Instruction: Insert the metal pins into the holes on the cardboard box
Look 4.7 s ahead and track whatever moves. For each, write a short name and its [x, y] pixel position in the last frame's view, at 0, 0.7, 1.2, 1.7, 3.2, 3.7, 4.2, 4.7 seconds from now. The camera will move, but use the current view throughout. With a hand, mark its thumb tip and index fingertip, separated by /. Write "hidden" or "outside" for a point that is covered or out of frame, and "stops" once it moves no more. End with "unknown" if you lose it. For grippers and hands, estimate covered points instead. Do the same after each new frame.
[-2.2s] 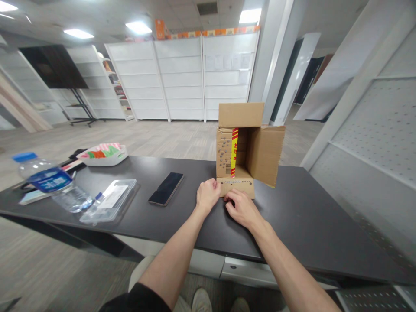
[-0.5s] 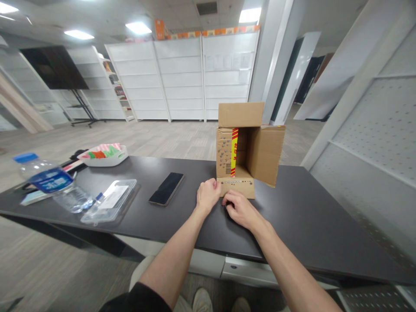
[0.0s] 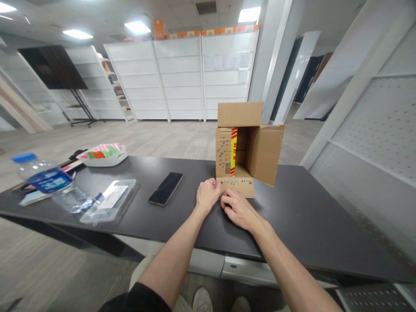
thin metal pin: [222, 200] [234, 185] [250, 179] [247, 179] [243, 180] stops
right hand: [229, 207]/[225, 211] [238, 187]/[238, 187] [253, 180]/[254, 179] [251, 180]/[253, 177] [247, 181]/[247, 179] [245, 182]/[244, 181] stops

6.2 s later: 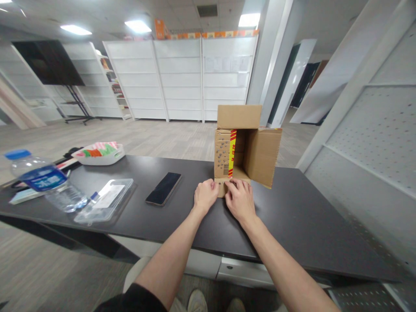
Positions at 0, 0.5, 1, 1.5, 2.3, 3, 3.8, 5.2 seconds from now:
thin metal pin: [226, 183] [223, 184] [224, 184] [222, 183] [221, 183] [222, 182] [222, 183] [222, 192]
left hand: [215, 184]/[214, 191] [214, 184]/[214, 191] [215, 185]/[214, 191] [207, 185]/[206, 190] [200, 186]/[198, 190] stops
right hand: [230, 192]/[225, 183] [228, 193]/[222, 183] [227, 193]/[223, 184] [228, 192]/[223, 185] [227, 192]/[222, 185] [224, 186]/[224, 184] [225, 186]/[223, 184] [224, 195]/[223, 196]

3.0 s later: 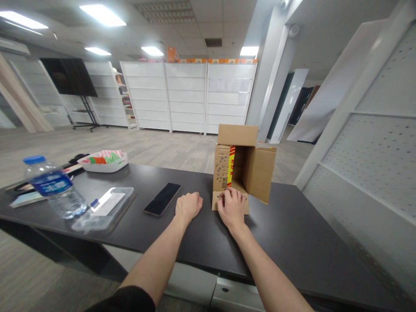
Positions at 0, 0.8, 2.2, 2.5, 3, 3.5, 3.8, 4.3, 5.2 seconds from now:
thin metal pin: [220, 195] [221, 197] [220, 205] [216, 217] stops
right hand: [222, 199]/[222, 197] [223, 199]/[221, 197] [222, 208]/[221, 209] [221, 222]/[217, 224] [219, 227]/[215, 230] [220, 227]/[215, 229] [219, 227]/[214, 229] [218, 227]/[213, 228] [230, 200]/[228, 196]

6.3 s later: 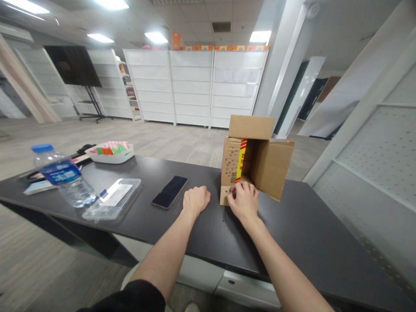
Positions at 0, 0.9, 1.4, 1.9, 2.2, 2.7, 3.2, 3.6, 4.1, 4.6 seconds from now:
thin metal pin: [230, 191] [230, 191] [234, 198] [227, 215] stops
right hand: [233, 193]/[233, 192] [234, 192]/[234, 193] [237, 201]/[236, 203] [232, 219]/[228, 221] [230, 221]/[226, 223] [230, 222]/[225, 223] [230, 222]/[225, 223] [230, 222]/[225, 223] [230, 222]/[225, 223] [230, 219]/[227, 220]

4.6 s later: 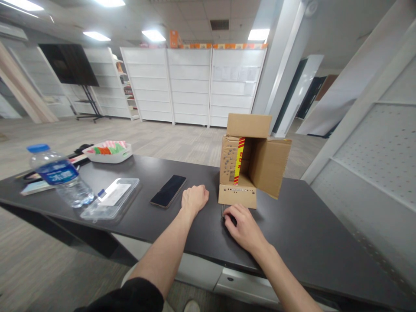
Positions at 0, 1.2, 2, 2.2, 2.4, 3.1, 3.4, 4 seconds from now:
thin metal pin: hidden [234, 189] [233, 188] [233, 190] [235, 197] [229, 215] stops
right hand: [229, 217]/[225, 219] [235, 191]/[234, 191] [236, 191]/[235, 192] [236, 193]/[236, 194] [237, 198]/[236, 200] [233, 220]/[230, 222] stops

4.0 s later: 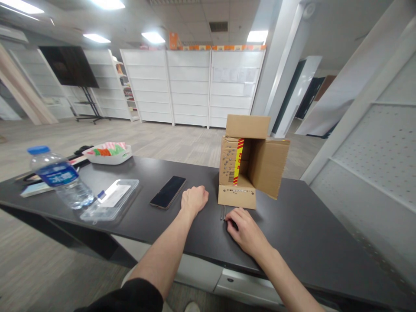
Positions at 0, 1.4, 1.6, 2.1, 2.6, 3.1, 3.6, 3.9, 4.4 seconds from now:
right hand: [231, 222]/[227, 224] [230, 221]/[228, 223] [230, 220]/[229, 224] [231, 221]/[230, 224] [229, 221]/[226, 220] [225, 222]/[219, 213] [225, 220]/[221, 213] unknown

